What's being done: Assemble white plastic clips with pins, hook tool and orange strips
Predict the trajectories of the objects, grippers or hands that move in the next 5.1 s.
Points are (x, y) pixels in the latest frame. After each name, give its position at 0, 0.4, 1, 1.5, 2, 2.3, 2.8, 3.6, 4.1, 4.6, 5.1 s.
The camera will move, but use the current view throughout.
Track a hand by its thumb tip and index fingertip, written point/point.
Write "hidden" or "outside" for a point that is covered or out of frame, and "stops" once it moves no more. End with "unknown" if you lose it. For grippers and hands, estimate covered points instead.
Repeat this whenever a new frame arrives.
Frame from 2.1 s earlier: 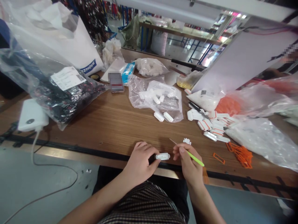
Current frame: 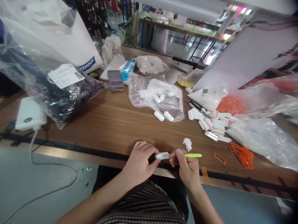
green-handled hook tool: (188, 155) (183, 158) (187, 159) (184, 159) (186, 161) (181, 160) (186, 161) (187, 162) (183, 161) (187, 159) (182, 164)
right hand: (178, 150)/(171, 159) (172, 153)/(166, 161) (176, 152)/(169, 160) (172, 154)/(167, 160) (174, 155)/(167, 161) (171, 154)/(165, 161) (175, 154)/(167, 161) (176, 154)/(168, 161) (172, 153)/(166, 161) (175, 152)/(167, 158) (171, 157)/(165, 163)

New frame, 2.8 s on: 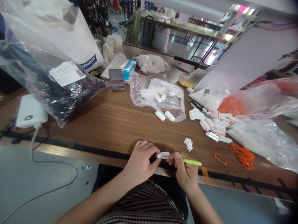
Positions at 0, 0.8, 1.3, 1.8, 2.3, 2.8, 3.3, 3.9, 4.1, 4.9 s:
green-handled hook tool: (188, 161) (188, 162) (184, 161) (188, 159) (183, 164) (187, 161) (186, 161) (189, 160) (188, 161) (185, 163)

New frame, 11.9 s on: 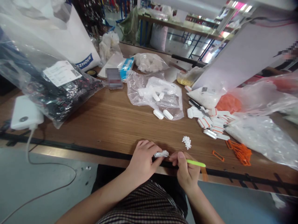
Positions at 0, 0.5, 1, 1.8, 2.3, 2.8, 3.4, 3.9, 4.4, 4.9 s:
green-handled hook tool: (191, 161) (189, 162) (187, 161) (194, 157) (189, 155) (187, 156) (187, 160) (190, 159) (186, 160) (188, 160)
right hand: (180, 153)/(171, 161) (178, 153)/(170, 160) (176, 153)/(169, 159) (186, 149)/(175, 158) (179, 149)/(171, 159) (177, 150)/(170, 160) (176, 152)/(169, 161) (180, 151)/(171, 158) (176, 152)/(169, 160) (177, 152)/(170, 160)

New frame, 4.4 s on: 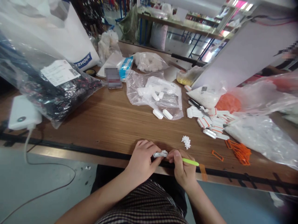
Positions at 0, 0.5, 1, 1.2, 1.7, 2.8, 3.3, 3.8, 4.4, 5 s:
green-handled hook tool: (185, 160) (187, 160) (187, 160) (186, 159) (189, 159) (186, 160) (189, 161) (187, 160) (186, 159) (192, 157)
right hand: (175, 152)/(168, 160) (177, 152)/(169, 160) (177, 152)/(169, 160) (176, 151)/(169, 160) (177, 151)/(169, 159) (177, 152)/(169, 159) (178, 153)/(170, 161) (176, 153)/(169, 161) (176, 152)/(169, 160) (183, 149)/(173, 157)

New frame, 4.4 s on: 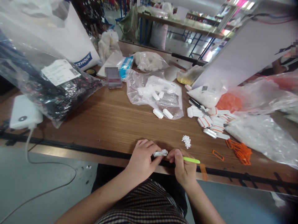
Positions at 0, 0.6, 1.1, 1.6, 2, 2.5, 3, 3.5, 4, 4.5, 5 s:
green-handled hook tool: (186, 159) (192, 157) (189, 156) (186, 159) (191, 159) (191, 160) (190, 159) (190, 160) (192, 160) (189, 158) (192, 160)
right hand: (176, 151)/(169, 159) (183, 148)/(173, 157) (179, 149)/(170, 157) (176, 151)/(169, 158) (180, 151)/(171, 158) stops

